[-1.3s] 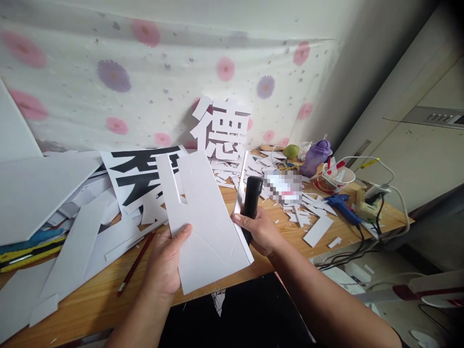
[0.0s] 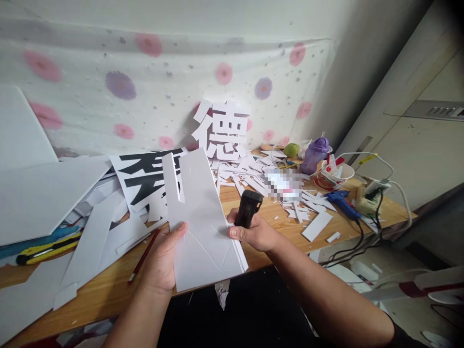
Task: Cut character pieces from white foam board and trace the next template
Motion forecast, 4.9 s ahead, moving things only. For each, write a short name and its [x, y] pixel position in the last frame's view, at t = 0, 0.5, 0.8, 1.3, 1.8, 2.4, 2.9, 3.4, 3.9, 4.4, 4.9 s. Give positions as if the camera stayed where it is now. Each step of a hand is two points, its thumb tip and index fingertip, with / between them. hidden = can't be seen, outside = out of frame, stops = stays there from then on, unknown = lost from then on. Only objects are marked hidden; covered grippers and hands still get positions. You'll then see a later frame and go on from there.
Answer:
white foam board piece with slot: [202, 222] [191, 218] [190, 217] [180, 213] [197, 239] [210, 259] [219, 236] [216, 234] stops
black utility knife: [246, 212] [234, 212] [241, 210] [243, 206] [277, 177] [297, 204] [298, 224] [272, 243] [267, 246] [268, 249] [268, 253]
short foam strip: [240, 253] [230, 235] [229, 231] [229, 223] hidden hidden hidden hidden hidden hidden hidden
left hand: [190, 223]/[193, 211] [181, 221]/[181, 214] [180, 218]/[181, 212] [169, 217]/[168, 212] [192, 233]/[188, 223] [208, 241]/[206, 223] [211, 227]/[211, 214] [224, 286]/[225, 257] [212, 269]/[226, 254] [212, 269]/[226, 254] [208, 275]/[226, 254]
right hand: [226, 235]/[233, 228] [221, 233]/[227, 230] [221, 233]/[232, 230] [225, 222]/[234, 224] [261, 177]/[261, 181] [288, 198]/[279, 200] [275, 219]/[277, 215] [241, 247]/[239, 237] [238, 246]/[236, 240] [239, 250]/[234, 241] [241, 252]/[233, 245]

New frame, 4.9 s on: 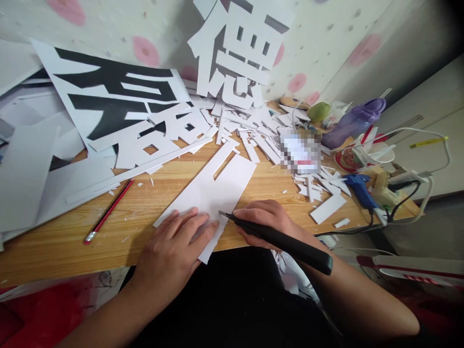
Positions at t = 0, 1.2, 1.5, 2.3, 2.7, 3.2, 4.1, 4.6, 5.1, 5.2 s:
black utility knife: [279, 241] [296, 228] [281, 226] [278, 230] [281, 232] [292, 239] [278, 229] [286, 238] [285, 210] [277, 205]
left hand: [191, 245]/[217, 225] [194, 242]/[217, 225] [189, 246]/[216, 226] [190, 244]/[217, 226] [194, 242]/[216, 226] [196, 241]/[216, 225] [204, 245]/[215, 226] [202, 243]/[214, 226] [189, 251]/[199, 224] [188, 247]/[198, 225]
right hand: [240, 230]/[231, 221] [252, 226]/[250, 214] [243, 229]/[237, 213] [240, 229]/[233, 214] [247, 231]/[238, 217] [254, 237]/[247, 222] [239, 229]/[233, 213] [247, 237]/[240, 221] [258, 214]/[253, 203] [249, 210]/[246, 199]

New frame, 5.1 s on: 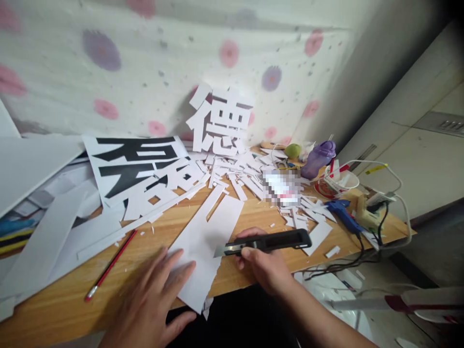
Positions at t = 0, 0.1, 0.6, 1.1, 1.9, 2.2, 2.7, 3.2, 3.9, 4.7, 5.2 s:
white foam board piece with slot: [202, 245] [203, 247] [224, 233] [228, 230] stops
black utility knife: [267, 243] [260, 239] [288, 231] [294, 248] [291, 252] [292, 257] [298, 265] [312, 278] [301, 255] [291, 253] [291, 253]
left hand: [187, 299]/[196, 265] [186, 294]/[195, 267] [220, 278]/[221, 255] [238, 287]/[244, 256] [231, 270]/[243, 253] [231, 270]/[242, 254] [223, 275]/[243, 256] [224, 272]/[242, 256] [235, 268]/[245, 249] stops
right hand: [243, 249]/[241, 238] [236, 246]/[234, 235] [255, 226]/[258, 217] [260, 241]/[259, 231] [258, 245]/[256, 234] [258, 250]/[255, 236] [266, 256]/[261, 242] [276, 267]/[271, 251] [269, 247]/[267, 234] [259, 246]/[255, 235] [259, 247]/[255, 236]

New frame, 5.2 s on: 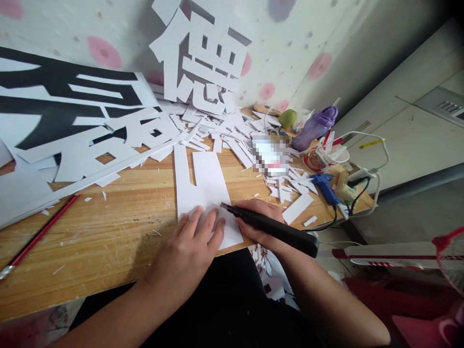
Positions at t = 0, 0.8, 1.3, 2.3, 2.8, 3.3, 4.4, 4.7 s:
white foam board piece with slot: [204, 198] [205, 198] [205, 198] [191, 215] [166, 228] [140, 227] [122, 217] [137, 227]
black utility knife: [272, 227] [303, 259] [292, 232] [262, 235] [263, 228] [243, 217] [251, 240] [240, 253]
small triangular foam offcut: hidden hidden hidden [226, 231] [204, 237] [184, 231] [186, 220] hidden
left hand: [210, 240]/[223, 222] [205, 238]/[221, 223] [215, 248]/[221, 230] [171, 242]/[174, 207] [144, 257]/[164, 222] [106, 261]/[138, 230] [131, 243]/[145, 211] [145, 250]/[158, 221]
right hand: [237, 220]/[234, 209] [258, 244]/[255, 230] [261, 215]/[262, 193] [224, 233]/[239, 196] [207, 248]/[225, 195] [185, 240]/[207, 190] [196, 224]/[220, 180] [206, 232]/[222, 202]

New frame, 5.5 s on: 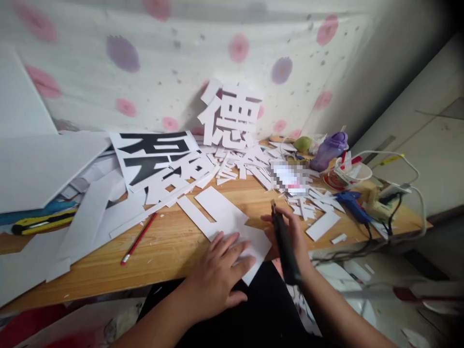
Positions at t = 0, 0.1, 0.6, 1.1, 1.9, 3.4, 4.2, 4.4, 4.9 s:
white foam board piece with slot: [226, 230] [227, 228] [223, 218] [220, 215] stops
black utility knife: [283, 244] [303, 239] [310, 239] [299, 238] [291, 246] [319, 271] [292, 243] [290, 246] [304, 270]
left hand: [239, 296]/[254, 261] [241, 283]/[257, 262] [252, 259]/[259, 238] [252, 249]/[260, 231] [255, 242]/[260, 230] [249, 244]/[258, 232] [250, 246]/[260, 231] [252, 246]/[259, 230] [247, 246]/[257, 233]
right hand: [266, 229]/[274, 211] [278, 225]/[285, 209] [278, 223]/[279, 207] [267, 223]/[267, 211] [265, 228]/[263, 217] [281, 244]/[279, 230] [265, 226]/[264, 215] [265, 228]/[263, 217] [276, 246]/[271, 232]

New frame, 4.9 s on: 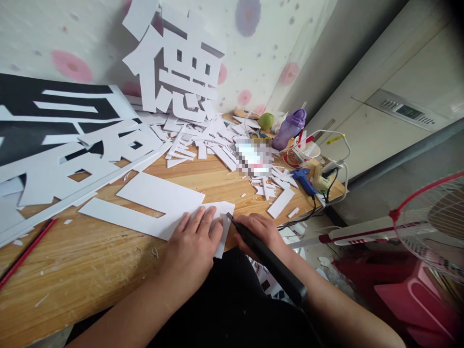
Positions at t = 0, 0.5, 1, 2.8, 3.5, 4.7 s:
white foam board piece with slot: [170, 211] [170, 210] [167, 226] [130, 245] [140, 246] [169, 250]
black utility knife: [266, 258] [283, 268] [271, 215] [259, 183] [249, 263] [245, 253]
left hand: [207, 241]/[219, 223] [206, 246]/[220, 221] [225, 260]/[242, 251] [153, 256]/[148, 210] [160, 262]/[158, 215] [153, 251]/[158, 224]
right hand: [239, 236]/[233, 223] [247, 244]/[245, 230] [242, 208]/[242, 195] [231, 176]/[234, 164] [217, 234]/[213, 210] [216, 228]/[213, 205]

